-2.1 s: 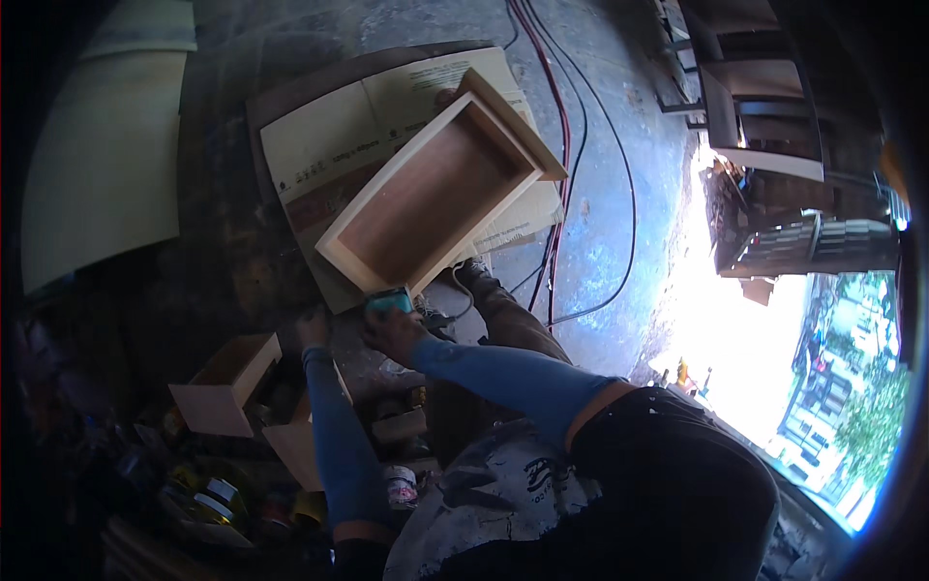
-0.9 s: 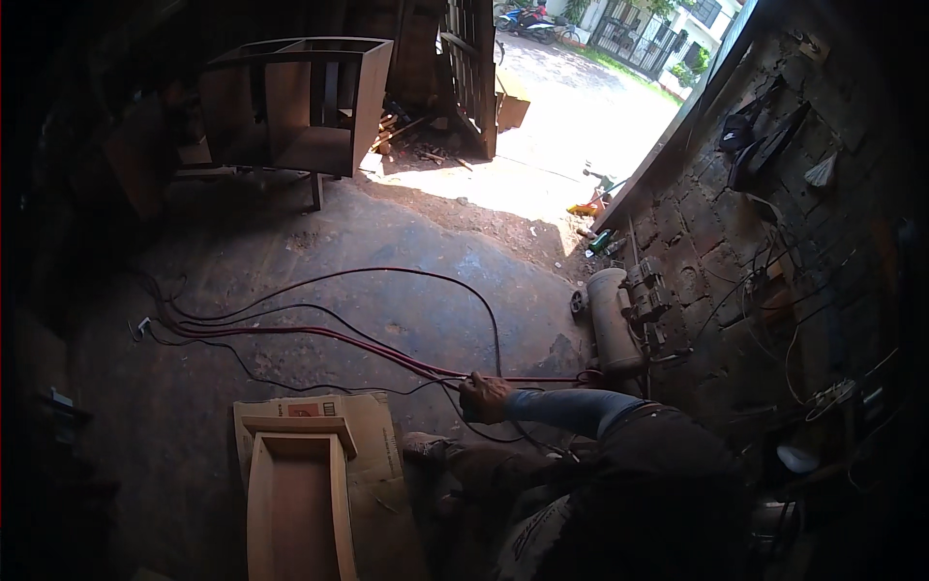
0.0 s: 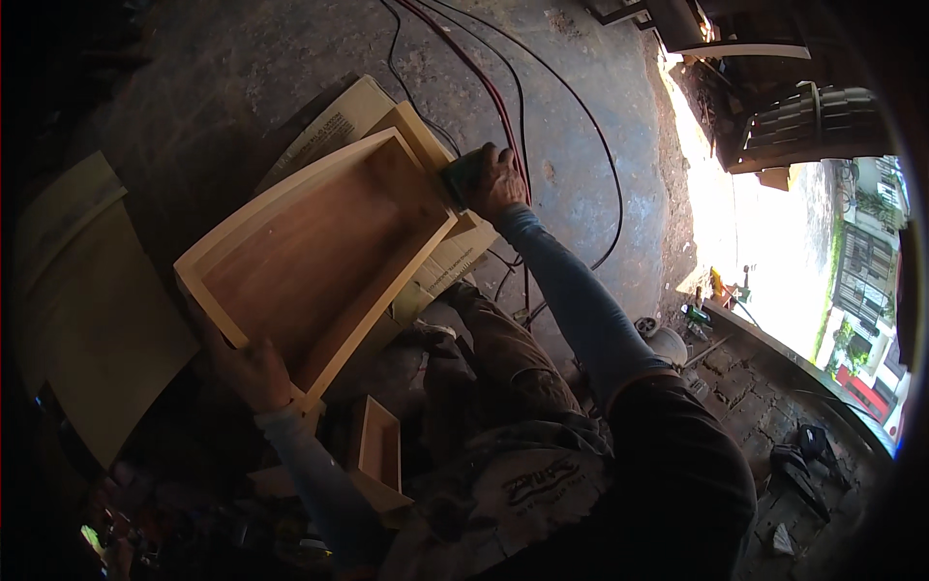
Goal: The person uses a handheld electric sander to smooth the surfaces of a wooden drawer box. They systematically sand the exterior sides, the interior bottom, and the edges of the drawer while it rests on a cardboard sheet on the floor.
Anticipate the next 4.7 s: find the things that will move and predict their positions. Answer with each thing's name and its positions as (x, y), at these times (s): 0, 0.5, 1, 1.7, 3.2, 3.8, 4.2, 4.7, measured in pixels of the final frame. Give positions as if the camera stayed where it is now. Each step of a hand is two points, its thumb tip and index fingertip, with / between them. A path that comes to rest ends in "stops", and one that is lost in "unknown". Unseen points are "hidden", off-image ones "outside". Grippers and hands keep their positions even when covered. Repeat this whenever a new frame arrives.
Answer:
large wooden drawer box: (327, 254) (307, 247) (318, 312) (309, 351) (250, 287) (253, 300) (267, 307) (293, 309)
teal electric palm sander: (469, 177) (505, 122) (510, 276) (410, 272) (390, 238) (354, 209) (406, 272) (353, 198)
left hand: (256, 336)/(206, 304) (241, 376)/(192, 349) (270, 279)/(215, 253) (258, 329)/(191, 309) (317, 330)/(249, 289) (319, 326)/(241, 292) (318, 338)/(243, 292) (312, 337)/(239, 288)
right hand: (460, 184)/(485, 156) (502, 133)/(532, 103) (498, 277)/(523, 266) (393, 278)/(410, 251) (395, 259)/(377, 243) (357, 217)/(340, 202) (409, 291)/(390, 274) (353, 199)/(346, 191)

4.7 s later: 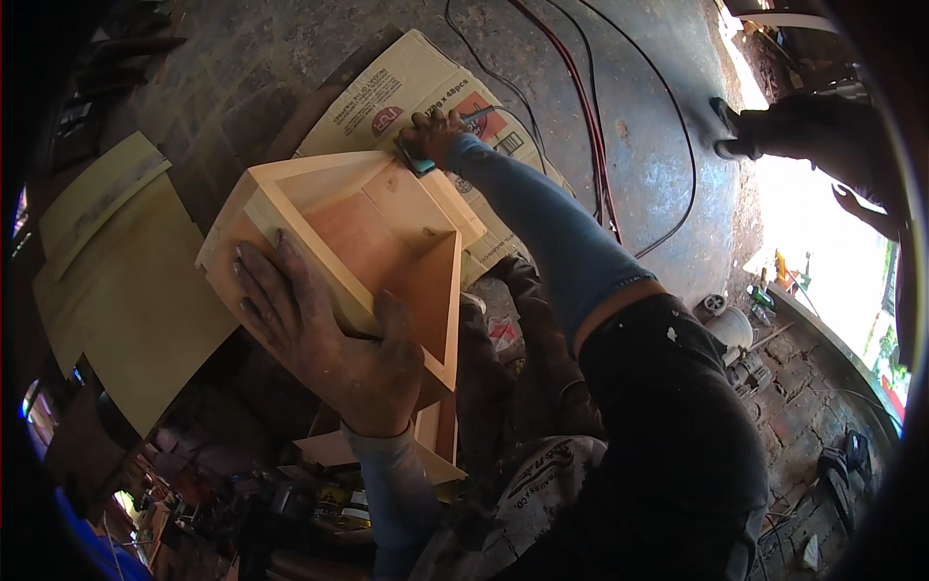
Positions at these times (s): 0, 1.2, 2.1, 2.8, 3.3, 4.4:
large wooden drawer box: (356, 254) (350, 336) (354, 306) (339, 275) (341, 261) (292, 290)
teal electric palm sander: (420, 148) (464, 267) (432, 281) (457, 260) (533, 226) (424, 173)
left hand: (380, 296)/(281, 231) (370, 284)/(272, 253) (366, 254)/(287, 219) (384, 255)/(291, 202) (343, 241)/(264, 163) (315, 378)/(273, 323)
right hand: (419, 149)/(411, 141) (467, 277)/(446, 259) (420, 304)/(408, 289) (446, 271)/(433, 251) (510, 234)/(515, 210) (423, 188)/(421, 144)

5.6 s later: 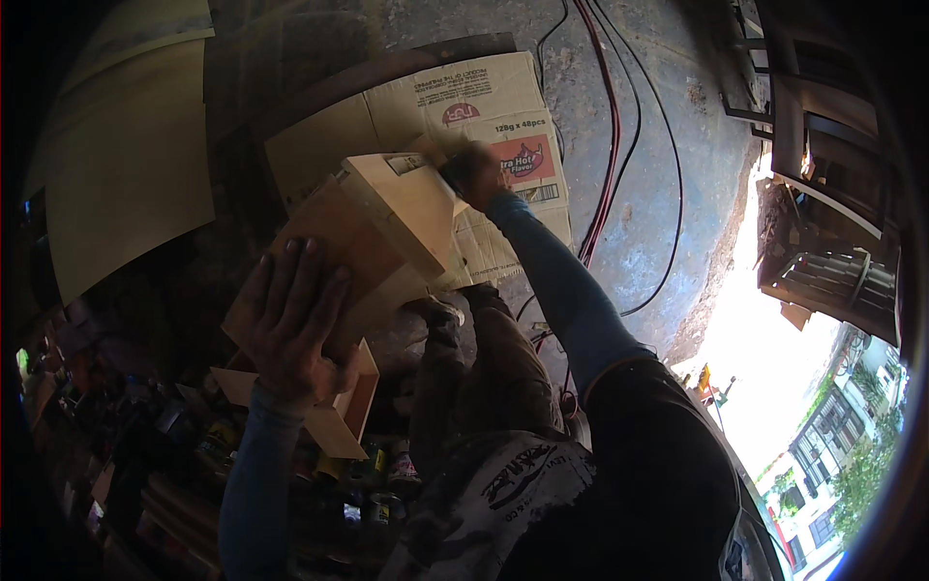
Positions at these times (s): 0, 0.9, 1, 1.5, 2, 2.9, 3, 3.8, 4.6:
large wooden drawer box: (356, 244) (315, 177) (327, 154) (311, 159) (290, 186) (306, 169) (305, 169) (310, 167) (372, 230)
teal electric palm sander: (462, 171) (439, 240) (490, 212) (377, 286) (383, 275) (458, 218) (465, 212) (481, 187) (470, 280)
left hand: (346, 331)/(335, 262) (211, 132)/(228, 69) (210, 110)/(220, 63) (214, 82)/(215, 64) (215, 113)/(231, 53) (200, 112)/(213, 59) (201, 114)/(215, 60) (193, 123)/(208, 75) (296, 276)/(279, 266)
right hand: (460, 181)/(472, 143) (440, 256)/(441, 226) (473, 220)/(485, 194) (381, 303)/(375, 269) (388, 294)/(388, 266) (447, 239)/(456, 208) (456, 230)/(469, 198) (482, 212)/(487, 172) (467, 301)/(498, 263)

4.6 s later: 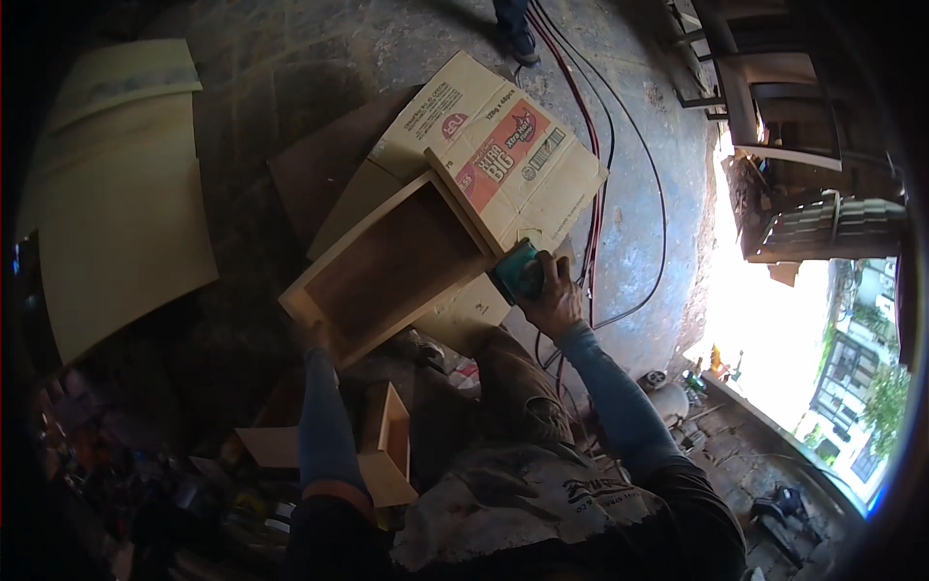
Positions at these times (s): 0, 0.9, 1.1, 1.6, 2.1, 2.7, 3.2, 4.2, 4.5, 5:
large wooden drawer box: (392, 261) (391, 262) (388, 260) (392, 257) (391, 259) (388, 254) (392, 257) (383, 265) (375, 275) (478, 224)
teal electric palm sander: (521, 273) (416, 156) (442, 185) (478, 227) (461, 211) (511, 275) (409, 146) (627, 331) (621, 327) (664, 233)
left hand: (320, 317)/(299, 311) (415, 319)/(401, 307) (414, 315)/(399, 303) (418, 314)/(403, 302) (414, 317)/(396, 300) (411, 312)/(396, 300) (412, 318)/(398, 303) (449, 234)/(428, 214) (356, 341)/(326, 286) (448, 296)/(424, 247)
right hand: (521, 294)/(544, 252) (416, 156)/(436, 126) (441, 184)/(458, 152) (475, 230)/(490, 191) (466, 212)/(473, 178) (507, 286)/(522, 246) (395, 146)/(417, 107) (630, 331)/(646, 314) (624, 315)/(638, 303) (666, 237)/(685, 193)

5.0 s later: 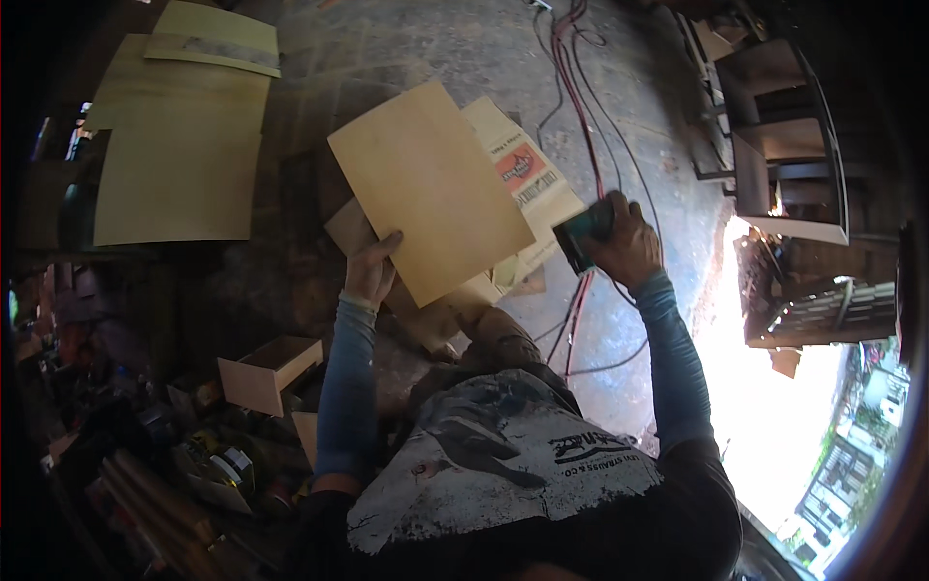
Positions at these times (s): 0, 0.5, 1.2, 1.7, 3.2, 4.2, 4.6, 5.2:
large wooden drawer box: (430, 196) (438, 187) (427, 183) (444, 171) (424, 184) (436, 182) (411, 222) (375, 202)
teal electric palm sander: (586, 235) (562, 228) (428, 134) (396, 78) (450, 87) (600, 385) (571, 397) (627, 375)
left hand: (396, 234)/(394, 206) (393, 197)/(379, 178) (379, 217)/(368, 201) (396, 201)/(385, 189) (401, 227)/(349, 201) (330, 125)/(352, 117) (300, 188)/(312, 178) (297, 210)/(301, 198)
right hand: (588, 239)/(609, 204) (566, 229)/(598, 179) (420, 131)/(401, 92) (388, 77)/(380, 37) (463, 67)/(462, 74) (609, 370)/(623, 363) (583, 394)/(605, 391) (633, 368)/(654, 364)

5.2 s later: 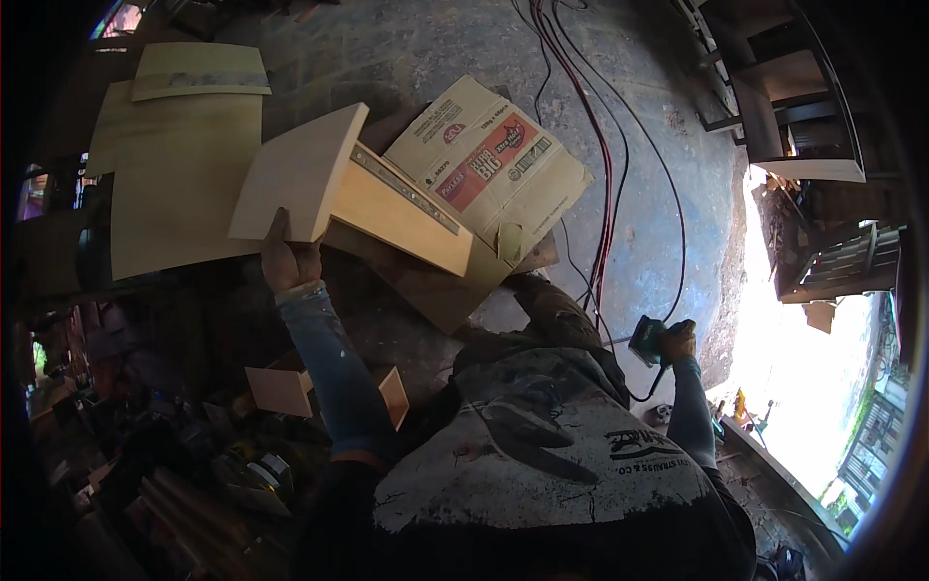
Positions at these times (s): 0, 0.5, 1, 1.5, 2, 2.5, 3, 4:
large wooden drawer box: (356, 192) (416, 184) (434, 236) (443, 241) (387, 193) (418, 200) (415, 185) (408, 185)
teal electric palm sander: (652, 340) (652, 327) (671, 371) (672, 339) (600, 318) (449, 235) (450, 219) (444, 220)
left hand: (281, 210)/(286, 200) (470, 187)/(454, 167) (478, 249)/(466, 239) (353, 242)/(342, 231) (377, 213)/(376, 162) (403, 218)/(382, 164) stops
right hand: (658, 332)/(679, 325) (658, 324)/(678, 311) (672, 375)/(691, 357) (680, 345)/(689, 337) (598, 317)/(617, 295) (444, 243)/(440, 221) (433, 227)/(430, 208) (426, 230)/(420, 211)

